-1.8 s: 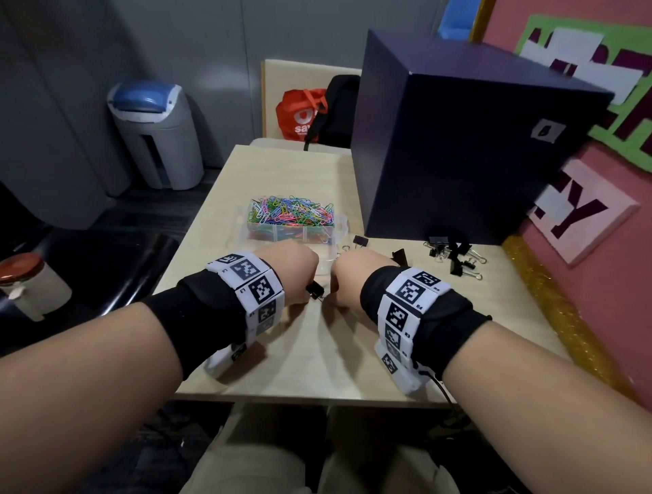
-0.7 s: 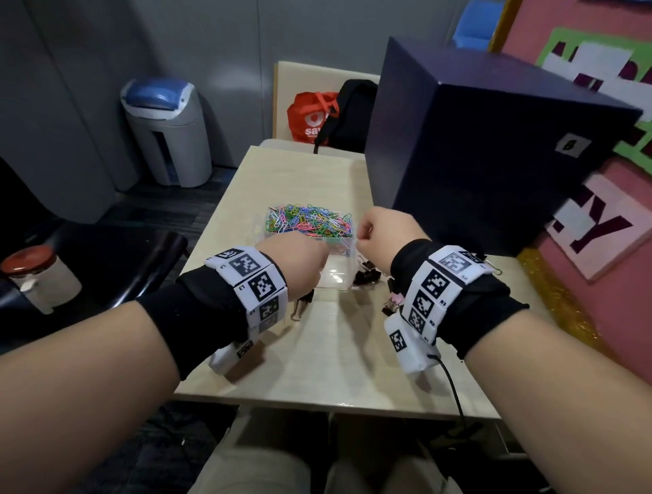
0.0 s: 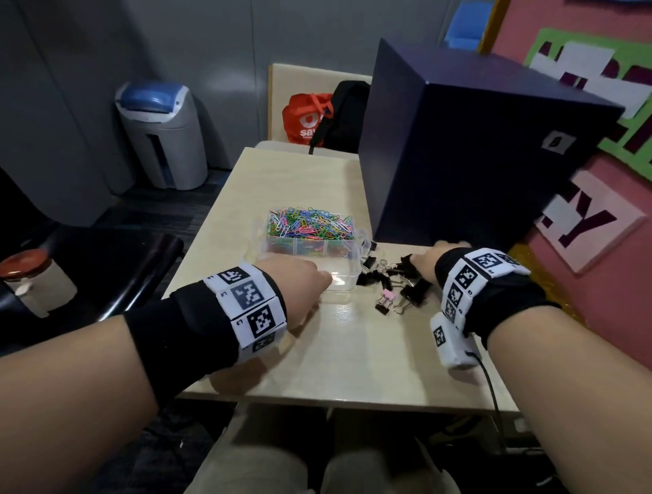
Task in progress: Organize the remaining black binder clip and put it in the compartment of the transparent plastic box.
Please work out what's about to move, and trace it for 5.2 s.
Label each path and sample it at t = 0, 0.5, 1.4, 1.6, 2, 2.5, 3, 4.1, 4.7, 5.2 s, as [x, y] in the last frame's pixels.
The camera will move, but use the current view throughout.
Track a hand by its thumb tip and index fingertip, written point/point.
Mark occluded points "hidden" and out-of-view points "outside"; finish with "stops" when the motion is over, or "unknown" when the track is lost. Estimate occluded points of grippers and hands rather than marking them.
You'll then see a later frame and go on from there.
black binder clip: hidden hidden hidden hidden [349, 300] [362, 311] [328, 259] hidden hidden hidden
left hand: [295, 303]/[313, 287] [302, 309]/[306, 294] [319, 271]/[316, 267] [304, 261]/[307, 273] [345, 268]/[348, 257] [346, 305]/[361, 294] [332, 273]/[344, 255] [319, 291]/[332, 285] [312, 280]/[331, 278] [337, 312]/[353, 292]
right hand: [420, 255]/[429, 250] [380, 286]/[396, 263] [383, 232]/[373, 226] [385, 260]/[367, 250] [427, 257]/[425, 240] [415, 278]/[411, 267] [387, 235]/[384, 240] [370, 303]/[367, 271] [378, 285]/[380, 282] [381, 273]/[375, 266]

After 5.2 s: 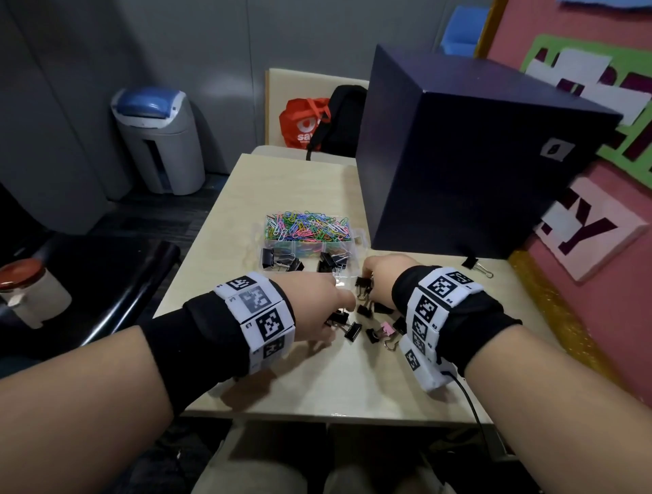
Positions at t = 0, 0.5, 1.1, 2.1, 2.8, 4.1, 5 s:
black binder clip: [337, 318] [329, 317] [304, 248] hidden hidden hidden hidden
left hand: [335, 324]/[351, 302] [322, 313]/[330, 303] [301, 253]/[307, 242] [315, 300]/[327, 297] [299, 300]/[300, 298] [320, 319]/[316, 308] [307, 244]/[298, 238]
right hand: [380, 282]/[374, 274] [365, 246]/[357, 251] [371, 310]/[384, 289] [374, 315]/[376, 288] [354, 268]/[355, 256] [351, 306]/[348, 286] [342, 243]/[346, 226]

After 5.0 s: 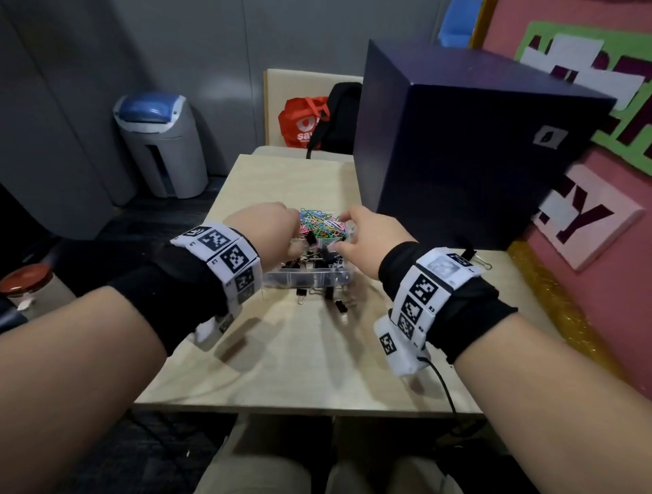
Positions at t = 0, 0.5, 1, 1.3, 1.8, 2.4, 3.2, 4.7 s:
transparent plastic box of clips: [309, 250] [309, 250] [309, 250] [309, 250] [309, 250] [309, 250] [309, 250] [323, 286]
left hand: [301, 240]/[294, 234] [308, 290]/[303, 292] [298, 297]/[299, 298] [291, 300]/[289, 298] [298, 287]/[294, 287] [313, 300]/[313, 298] [285, 271]/[279, 275] [280, 265]/[276, 254]
right hand: [336, 238]/[340, 221] [417, 267]/[451, 263] [401, 289]/[402, 278] [386, 285]/[390, 272] [363, 277]/[364, 253] [344, 304]/[342, 294] [347, 276]/[328, 265] [371, 271]/[357, 269]

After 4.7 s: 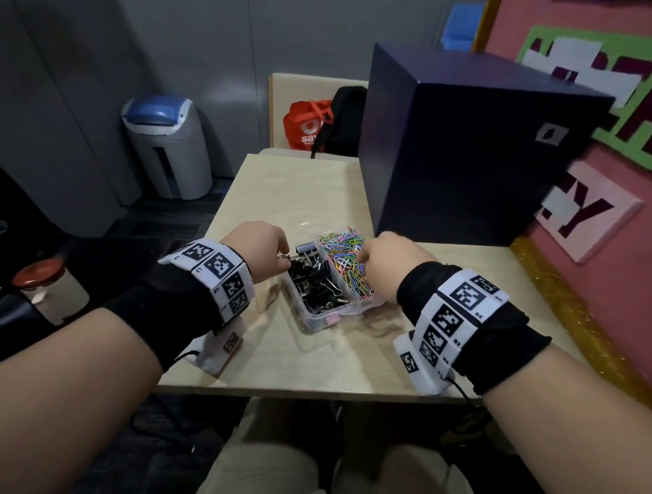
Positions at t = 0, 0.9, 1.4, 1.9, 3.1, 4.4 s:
transparent plastic box of clips: [332, 277] [336, 279] [335, 277] [331, 281] [337, 274] [343, 263]
left hand: [290, 256]/[286, 246] [292, 256]/[289, 248] [290, 256]/[289, 248] [290, 257]/[288, 251] [292, 253]/[291, 246] [305, 256]/[289, 267]
right hand: [379, 262]/[365, 261] [374, 239]/[354, 230] [377, 255]/[355, 252] [342, 255]/[322, 251] [389, 263]/[366, 256] [378, 251]/[379, 251]

